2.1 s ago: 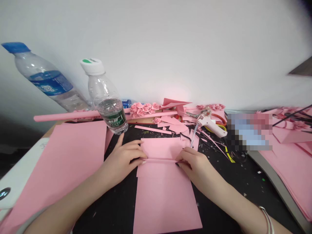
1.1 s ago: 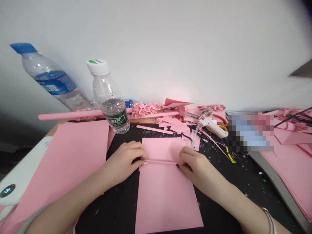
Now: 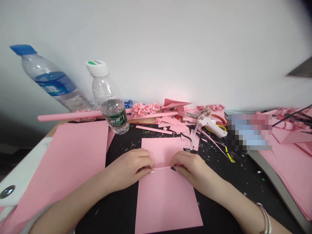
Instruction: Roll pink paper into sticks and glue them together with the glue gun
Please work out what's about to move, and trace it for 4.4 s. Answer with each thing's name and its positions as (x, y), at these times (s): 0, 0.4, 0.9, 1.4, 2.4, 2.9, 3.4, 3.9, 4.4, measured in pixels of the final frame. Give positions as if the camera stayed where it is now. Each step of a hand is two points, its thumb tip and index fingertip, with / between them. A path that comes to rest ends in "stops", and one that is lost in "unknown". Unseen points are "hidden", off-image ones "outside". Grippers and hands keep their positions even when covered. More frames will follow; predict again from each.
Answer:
small rolled pink paper tube: (162, 169) (154, 165) (149, 160) (147, 155) (152, 162) stops
hot glue gun: (207, 122) (207, 122) (207, 118) (202, 124) (187, 144) (186, 145) (188, 142) (186, 144) (184, 151)
left hand: (152, 168)/(151, 174) (149, 161)/(144, 171) (147, 156)/(136, 163) (145, 152)/(147, 156) (152, 156)/(151, 164) stops
right hand: (177, 164)/(172, 170) (201, 134)/(197, 128) (212, 126)/(214, 117) unknown

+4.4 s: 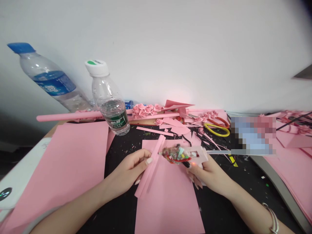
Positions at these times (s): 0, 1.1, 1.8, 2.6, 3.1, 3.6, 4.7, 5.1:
small rolled pink paper tube: (152, 164) (151, 163) (150, 161) (148, 158) (150, 161) (151, 162) (152, 165) (152, 169)
hot glue gun: (186, 155) (180, 170) (178, 181) (177, 180) (180, 171) (182, 166) (187, 156) (192, 148)
left hand: (153, 157)/(153, 166) (152, 156)/(149, 164) (151, 154)/(148, 162) (149, 152)/(147, 160) (151, 155)/(148, 163) (151, 155)/(149, 164) (152, 159)/(150, 166) (153, 161)/(150, 169)
right hand: (185, 163)/(188, 169) (182, 179)/(190, 186) (180, 191)/(188, 195) (181, 189)/(184, 193) (181, 179)/(191, 189) (182, 174)/(191, 185) (186, 162)/(180, 161) (189, 156)/(191, 166)

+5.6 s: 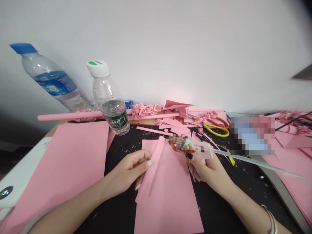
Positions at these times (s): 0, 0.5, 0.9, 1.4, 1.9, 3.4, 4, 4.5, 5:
hot glue gun: (192, 148) (190, 150) (189, 151) (187, 152) (187, 152) (186, 155) (186, 155) (186, 155) (184, 157)
right hand: (188, 154)/(191, 165) (187, 156)/(188, 165) (186, 158)/(187, 164) (185, 159)/(185, 166) (186, 160)/(188, 170) (185, 163)/(180, 163) (185, 164)/(187, 171) (184, 163)/(189, 175) (184, 166)/(186, 173)

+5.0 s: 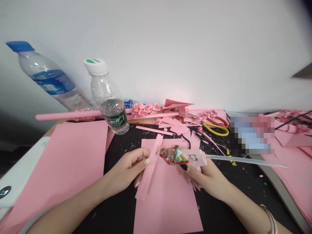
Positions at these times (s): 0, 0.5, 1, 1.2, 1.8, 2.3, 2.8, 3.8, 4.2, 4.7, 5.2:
hot glue gun: (184, 157) (186, 155) (182, 164) (182, 165) (181, 168) (182, 167) (182, 164) (189, 150) (191, 148) stops
right hand: (184, 165)/(186, 172) (185, 162)/(189, 173) (182, 172)/(191, 182) (182, 173)/(193, 184) (182, 178)/(190, 187) (182, 175)/(191, 187) (183, 171)/(191, 183) (186, 158)/(192, 170) (187, 155)/(193, 171) (188, 155)/(190, 165) (188, 154)/(191, 163)

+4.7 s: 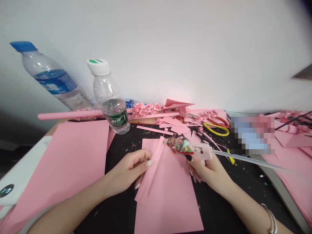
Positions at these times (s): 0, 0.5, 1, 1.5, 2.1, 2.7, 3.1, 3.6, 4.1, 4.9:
hot glue gun: (191, 149) (192, 147) (197, 145) (189, 152) (188, 154) (188, 154) (184, 163) (186, 158) (187, 156) (184, 162)
right hand: (189, 155)/(191, 165) (189, 154)/(191, 163) (192, 151)/(190, 159) (187, 158)/(187, 167) (186, 162)/(188, 171) (186, 161)/(188, 171) (183, 172)/(194, 183) (186, 166)/(191, 177) (186, 164)/(188, 173) (186, 171)/(190, 180)

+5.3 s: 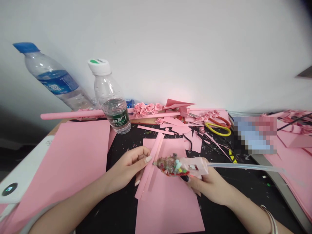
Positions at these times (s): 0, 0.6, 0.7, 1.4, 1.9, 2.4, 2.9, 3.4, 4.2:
small rolled pink paper tube: (151, 164) (151, 163) (151, 163) (151, 162) (150, 161) (150, 160) (150, 159) (150, 160) (148, 157)
hot glue gun: (183, 166) (181, 171) (181, 171) (180, 174) (179, 176) (179, 178) (179, 175) (179, 174) (178, 186)
right hand: (185, 176)/(190, 186) (183, 180)/(191, 191) (183, 180)/(191, 190) (182, 182)/(186, 189) (181, 185)/(185, 191) (181, 188)/(184, 192) (182, 182)/(186, 188) (182, 181)/(185, 189) (182, 194)/(189, 199)

